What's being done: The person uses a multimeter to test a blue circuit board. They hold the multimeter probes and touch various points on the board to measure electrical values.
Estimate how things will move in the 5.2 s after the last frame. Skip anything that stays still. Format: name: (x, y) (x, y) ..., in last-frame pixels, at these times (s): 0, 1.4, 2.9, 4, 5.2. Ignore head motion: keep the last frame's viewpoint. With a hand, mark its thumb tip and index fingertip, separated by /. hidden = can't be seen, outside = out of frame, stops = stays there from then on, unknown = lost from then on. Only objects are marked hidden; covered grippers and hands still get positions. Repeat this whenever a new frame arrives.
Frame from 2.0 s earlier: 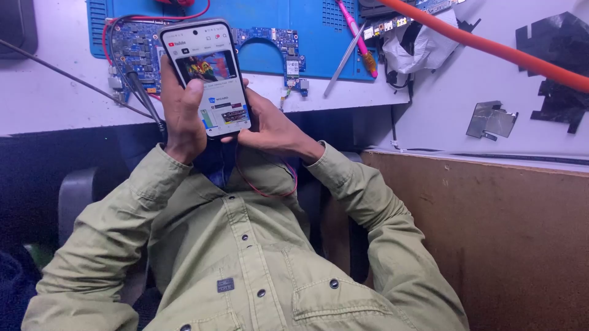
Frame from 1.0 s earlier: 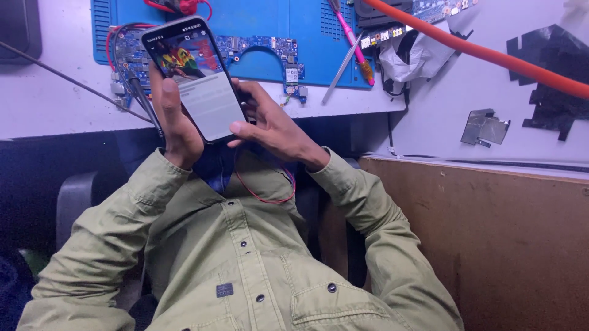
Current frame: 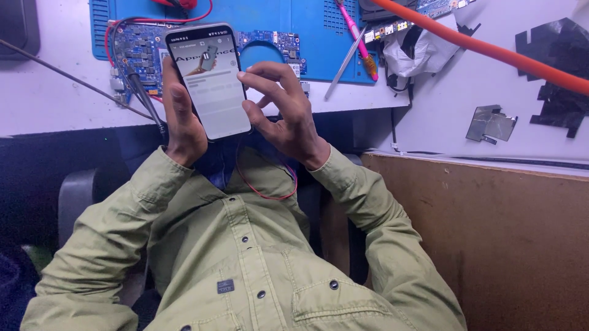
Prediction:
left hand: (174, 88)/(193, 50) (184, 72)/(203, 55) (193, 88)/(208, 63) (192, 86)/(206, 59) (190, 85)/(204, 58)
right hand: (248, 100)/(241, 79) (239, 91)/(249, 48) (243, 85)/(251, 51) (249, 82)/(246, 53) (242, 87)/(242, 56)

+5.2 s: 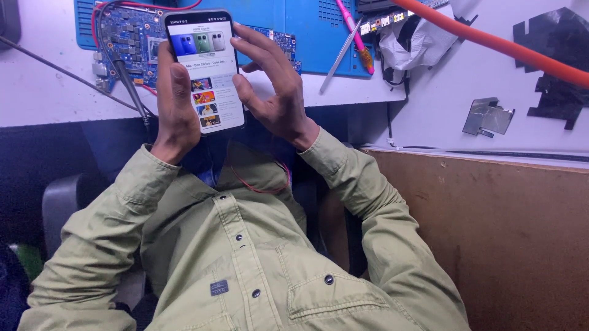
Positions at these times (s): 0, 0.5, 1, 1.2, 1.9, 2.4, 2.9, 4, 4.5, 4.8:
left hand: (179, 71)/(195, 45) (179, 71)/(195, 46) (170, 71)/(194, 45) (166, 75)/(194, 42) (169, 75)/(193, 44) (168, 76)/(196, 43) (169, 76)/(192, 40) (164, 72)/(181, 31) (173, 74)/(176, 30) (173, 74)/(173, 31)
right hand: (235, 76)/(235, 43) (235, 77)/(236, 41) (235, 77)/(238, 40) (263, 57)/(262, 27) (339, 27)/(317, 24) (260, 58)/(263, 56) (265, 56)/(263, 58) (244, 77)/(239, 47) (238, 81)/(237, 49) (239, 80)/(237, 50)

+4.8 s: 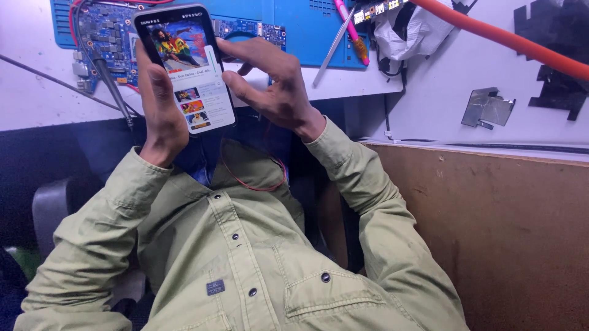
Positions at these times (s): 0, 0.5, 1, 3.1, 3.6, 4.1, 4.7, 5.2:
smartphone: (185, 70) (185, 76) (63, 153) hidden hidden hidden hidden hidden
red multimeter probe: hidden hidden hidden hidden hidden (257, 159) (220, 199) (244, 129)
left hand: (153, 72)/(153, 25) (146, 75)/(166, 29) outside/(45, 110) (68, 165)/(74, 148) unknown
right hand: (225, 76)/(221, 43) (240, 52)/(226, 42) (282, 34)/(257, 37) (306, 85)/(300, 101) (296, 94)/(293, 116) (261, 165)/(269, 163) (238, 227)/(222, 230) (233, 137)/(221, 142)

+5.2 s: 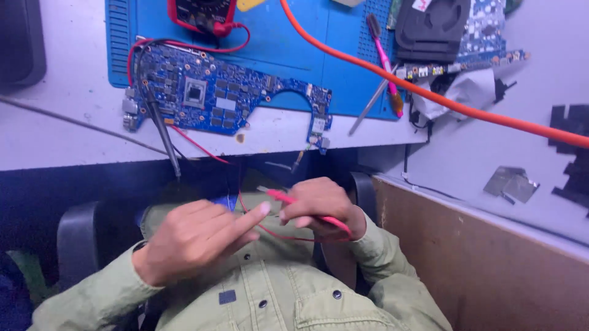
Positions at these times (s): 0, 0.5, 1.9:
red multimeter probe: (308, 209) (340, 109) (344, 87)
black multimeter probe: (163, 133) (163, 133) (168, 158)
left hand: (250, 234)/(256, 212) (161, 124)/(155, 88) (174, 134)/(162, 118)
right hand: (301, 221)/(282, 215) (285, 138)/(320, 91) (315, 99)/(326, 81)

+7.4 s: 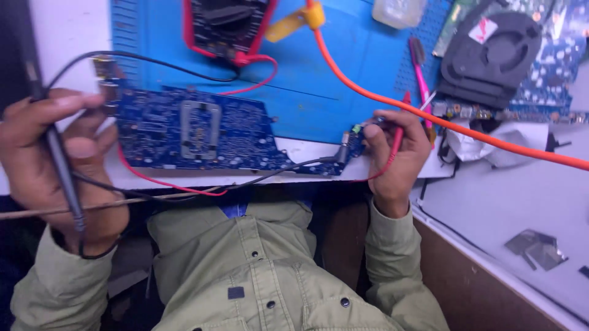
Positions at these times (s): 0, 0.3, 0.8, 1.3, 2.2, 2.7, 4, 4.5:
blue circuit board: (235, 131) (234, 154) (229, 156) (250, 149) (250, 134) stops
red multimeter probe: (397, 143) (395, 134) (395, 146) (416, 181) (389, 163) (391, 163) (355, 178) (357, 174)
black multimeter probe: (60, 161) (29, 209) (65, 211) (76, 185) (126, 174) (119, 179) (142, 180) (147, 181)
left hand: (72, 147)/(66, 105) (38, 195)/(53, 153) (94, 190)/(76, 191) (98, 200)/(112, 198) (121, 178)/(145, 175) (117, 181)/(139, 180) (140, 179)/(157, 179) (145, 176)/(163, 177)
right hand: (369, 123)/(380, 115) (371, 116)/(380, 108) (376, 127)/(389, 118) (385, 160)/(402, 171) (356, 158)/(365, 157) (352, 162)/(365, 152) (324, 165)/(339, 165) (332, 161)/(342, 161)

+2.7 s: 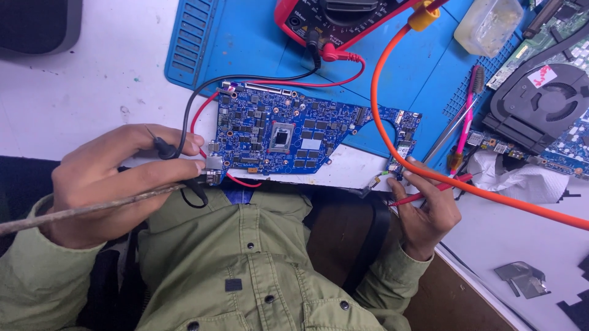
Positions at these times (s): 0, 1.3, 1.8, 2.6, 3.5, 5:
blue circuit board: (311, 134) (314, 132) (315, 133) (298, 137) (317, 134) (320, 134)
red multimeter probe: (433, 189) (400, 199) (402, 195) (392, 207) (381, 213) (301, 223)
black multimeter probe: (178, 164) (201, 169) (207, 171) (180, 183) (208, 171) (209, 176)
black power cable with plug: (364, 192) hidden hidden (358, 194) (356, 203) hidden
left hand: (174, 165)/(199, 168) (202, 168)/(217, 170) (207, 165)/(223, 168) (176, 190)/(201, 175) (196, 171)/(224, 165) (211, 170)/(230, 169)
right hand: (389, 178)/(409, 173) (368, 178)/(385, 181) (377, 175)/(387, 178) (363, 192)/(378, 193) (372, 190)/(378, 194) (252, 238)/(268, 228)

